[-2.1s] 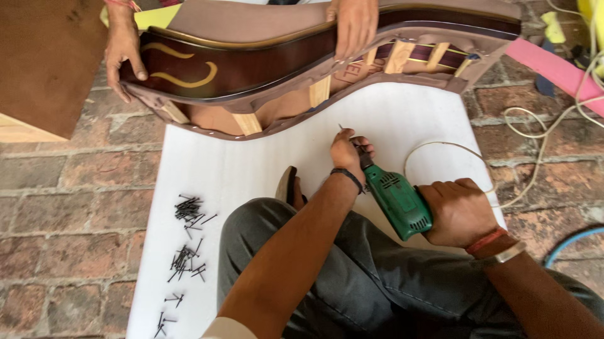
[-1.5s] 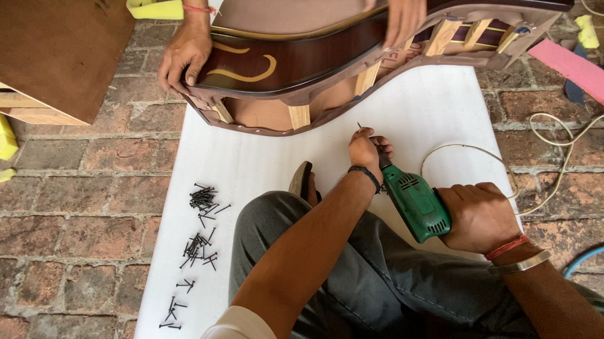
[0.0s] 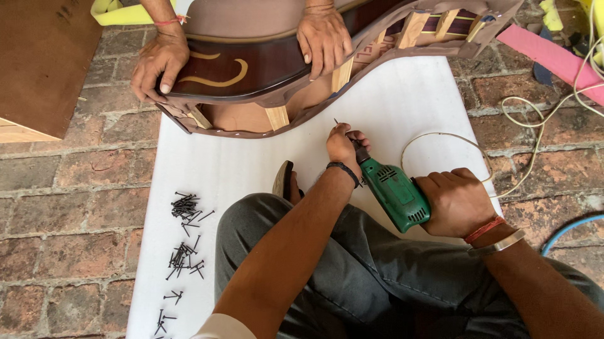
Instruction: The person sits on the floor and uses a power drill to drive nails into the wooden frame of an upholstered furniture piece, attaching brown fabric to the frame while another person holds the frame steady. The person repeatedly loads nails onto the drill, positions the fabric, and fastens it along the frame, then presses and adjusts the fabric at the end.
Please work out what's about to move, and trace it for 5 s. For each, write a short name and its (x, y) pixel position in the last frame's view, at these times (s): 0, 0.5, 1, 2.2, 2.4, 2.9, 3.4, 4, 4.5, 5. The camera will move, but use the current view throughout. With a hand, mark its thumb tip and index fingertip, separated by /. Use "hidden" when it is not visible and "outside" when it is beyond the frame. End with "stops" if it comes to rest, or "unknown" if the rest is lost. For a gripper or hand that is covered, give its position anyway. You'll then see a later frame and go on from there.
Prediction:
green power drill: (394, 193) (395, 194) (377, 195) (378, 197) (375, 195) (377, 196) (377, 195) (376, 196) (367, 196) (362, 187)
black screw: (336, 121) (338, 124) (323, 126) (323, 126) (321, 125) (323, 124) (322, 122) (320, 123) (313, 125) (301, 102)
left hand: (344, 127)/(349, 128) (346, 129)/(353, 131) (331, 132)/(337, 133) (331, 134)/(337, 132) (329, 132)/(335, 131) (331, 131)/(336, 131) (330, 129)/(336, 131) (327, 129)/(333, 130) (319, 130)/(325, 131) (222, 108)/(229, 106)
right hand: (422, 212)/(419, 185) (424, 212)/(422, 189) (402, 210)/(399, 188) (403, 214)/(399, 189) (400, 211)/(396, 187) (403, 212)/(400, 190) (401, 212)/(398, 186) (403, 213)/(397, 187) (393, 216)/(387, 189) (385, 200)/(387, 180)

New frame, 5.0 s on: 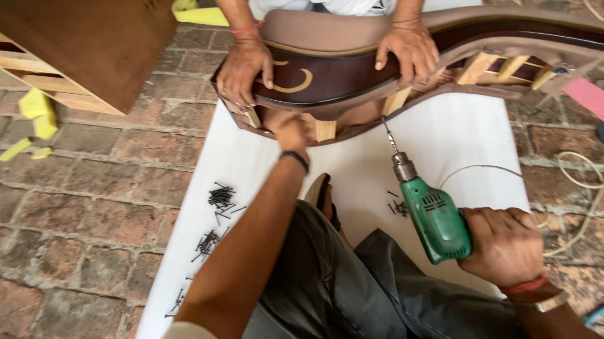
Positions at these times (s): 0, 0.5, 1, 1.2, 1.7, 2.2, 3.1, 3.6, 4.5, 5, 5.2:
green power drill: (434, 217) (428, 223) (429, 224) (428, 223) (426, 224) (426, 221) (351, 198) (348, 197) (354, 220) (341, 196) (344, 192)
brown upholstered wooden furniture frame: (396, 77) (392, 80) (390, 77) (389, 77) (391, 76) (393, 70) (403, 89) (392, 89) (394, 115) (399, 117) (399, 116)
black screw: (384, 122) (377, 131) (374, 124) (371, 126) (370, 128) (372, 126) (317, 111) (332, 106) (311, 123) (307, 98) (310, 96)
left hand: (298, 116)/(304, 115) (290, 100)/(283, 101) (284, 92)/(287, 100) (284, 92)/(289, 99) (287, 102)/(286, 103) (282, 92)/(277, 78) (282, 73)/(284, 60) (281, 70)/(281, 61) (269, 93)/(270, 85) (273, 91)/(279, 83) (275, 92)/(281, 88)
right hand: (458, 234)/(465, 215) (454, 239)/(457, 219) (451, 243)/(462, 221) (457, 246)/(462, 220) (457, 244)/(461, 221) (460, 243)/(458, 213) (372, 218)/(375, 193) (353, 211)/(369, 201) (366, 239)/(381, 220) (350, 225)/(371, 210) (354, 226)/(373, 207)

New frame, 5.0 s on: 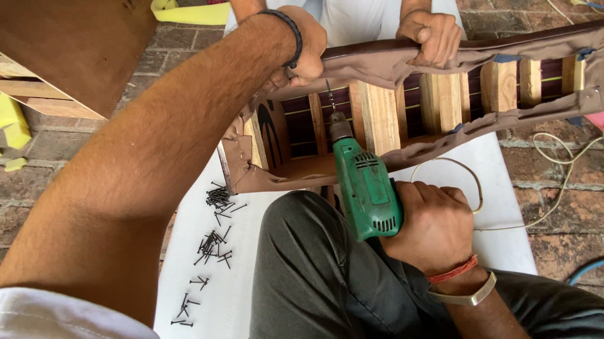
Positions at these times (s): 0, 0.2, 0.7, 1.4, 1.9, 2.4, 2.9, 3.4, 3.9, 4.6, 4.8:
green power drill: (365, 186) (368, 181) (370, 170) (367, 168) (365, 164) (371, 170) (363, 168) (482, 218) (465, 222) (430, 247) (406, 255)
brown upholstered wooden furniture frame: (411, 105) (411, 104) (405, 106) (406, 113) (408, 105) (404, 111) (414, 111) (396, 91) stops
left hand: (286, 81)/(290, 72) (289, 81)/(293, 77) (291, 78)/(297, 73) (301, 77)/(302, 69) (286, 87)/(280, 78) (313, 71)/(308, 64) (327, 80)/(294, 57) (411, 231)/(414, 216) (385, 201)/(386, 201) (336, 157)/(344, 151) (310, 154)/(318, 152)
right hand: (376, 214)/(398, 198) (381, 216)/(401, 194) (396, 215)/(408, 173) (393, 201)/(409, 177) (384, 195)/(396, 161) (392, 211)/(409, 172) (391, 201)/(402, 169) (476, 259)/(490, 234) (477, 240)/(483, 219) (437, 272)/(459, 230) (430, 265)/(435, 236)

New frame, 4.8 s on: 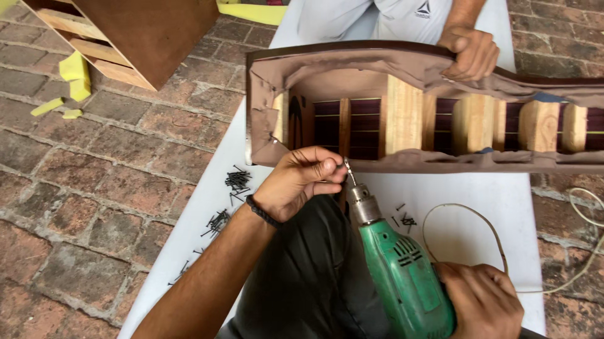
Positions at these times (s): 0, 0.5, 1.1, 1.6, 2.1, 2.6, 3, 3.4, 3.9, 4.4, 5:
green power drill: (407, 278) (397, 279) (372, 197) (357, 165) (362, 166) (353, 169) (344, 164) (341, 165) (366, 195) (560, 238) (566, 242)
brown upholstered wooden furniture frame: (429, 113) (429, 113) (429, 113) (429, 113) (437, 121) (438, 126) (422, 126) (423, 128) (438, 141) (430, 138) (430, 138)
black screw: (343, 159) (318, 171) (325, 108) (321, 86) (324, 86) (323, 90) hidden hidden hidden hidden hidden
left hand: (331, 161)/(339, 160) (317, 170)/(322, 161) (319, 105)/(330, 108) (331, 106)/(340, 94) (335, 67)/(314, 50) (339, 77)/(324, 55) (336, 78)/(320, 60) (332, 83)/(316, 65) (322, 89)/(305, 72) (397, 226)/(395, 227) (453, 234)/(453, 238)
right hand: (429, 293)/(441, 266) (421, 308)/(426, 263) (400, 226)/(406, 199) (379, 194)/(390, 172) (389, 196)/(401, 182) (380, 197)/(391, 185) (367, 194)/(381, 179) (364, 191)/(381, 180) (403, 223)/(411, 204) (562, 282)/(593, 265) (566, 286)/(600, 267)

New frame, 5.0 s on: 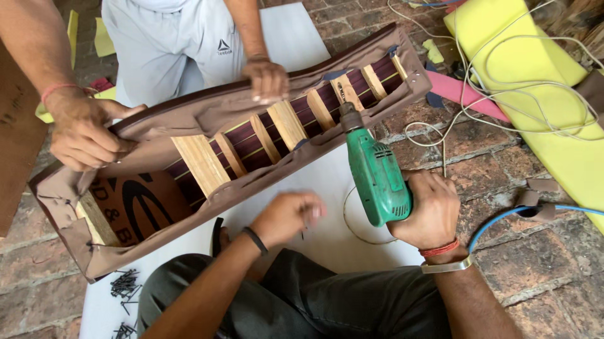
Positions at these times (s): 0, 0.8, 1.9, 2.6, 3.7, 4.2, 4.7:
green power drill: (377, 175) (343, 207) (391, 192) (406, 205) (402, 201) (406, 202) (403, 191)
brown upholstered wooden furniture frame: (241, 146) (241, 146) (241, 146) (233, 162) (231, 162) (230, 168) (230, 162)
black screw: (303, 234) (277, 138) (350, 119) (357, 124) (356, 123) (360, 126) (361, 118)
left hand: (319, 210)/(321, 213) (268, 129)/(272, 125) (332, 128)/(341, 119) (341, 120)/(337, 105) (342, 115)/(336, 95) (345, 118)/(333, 105) (340, 106)/(328, 97)
right hand: (394, 207)/(400, 181) (376, 231)/(370, 195) (419, 207)/(421, 192) (433, 222)/(436, 201) (429, 219)/(429, 196) (434, 220)/(433, 196) (427, 206)/(428, 188)

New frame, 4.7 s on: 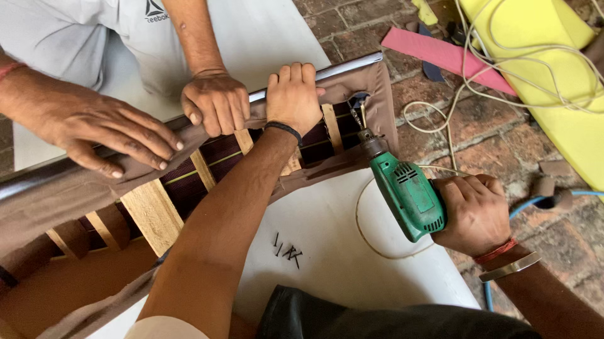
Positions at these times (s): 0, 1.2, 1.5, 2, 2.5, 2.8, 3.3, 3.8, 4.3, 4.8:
green power drill: (407, 193) (388, 170) (382, 168) (363, 176) (363, 176) (358, 174) (352, 171) (368, 162) (362, 193) (355, 188)
brown upholstered wooden furniture frame: (184, 184) (195, 181) (189, 181) (191, 179) (175, 186) (176, 186) (170, 184) (161, 181) stops
black screw: (350, 105) (342, 95) (341, 95) (340, 95) (331, 95) (332, 95) (331, 91) hidden hidden hidden
left hand: (322, 89)/(306, 77) (308, 89)/(307, 77) (314, 94)/(313, 81) (308, 93)/(311, 82) (299, 86)/(300, 81) (302, 86)/(302, 83) (301, 86)/(301, 84) (289, 134)/(290, 108) (270, 223)/(269, 220) (261, 223)/(262, 222)
right hand: (437, 210)/(439, 189) (414, 191)/(416, 164) (404, 191)/(406, 162) (351, 207)/(343, 179) (359, 207)/(340, 187) (352, 206)/(332, 184) (342, 204)/(325, 180) (361, 193)/(340, 175) (358, 221)/(337, 200) (351, 218)/(329, 198)

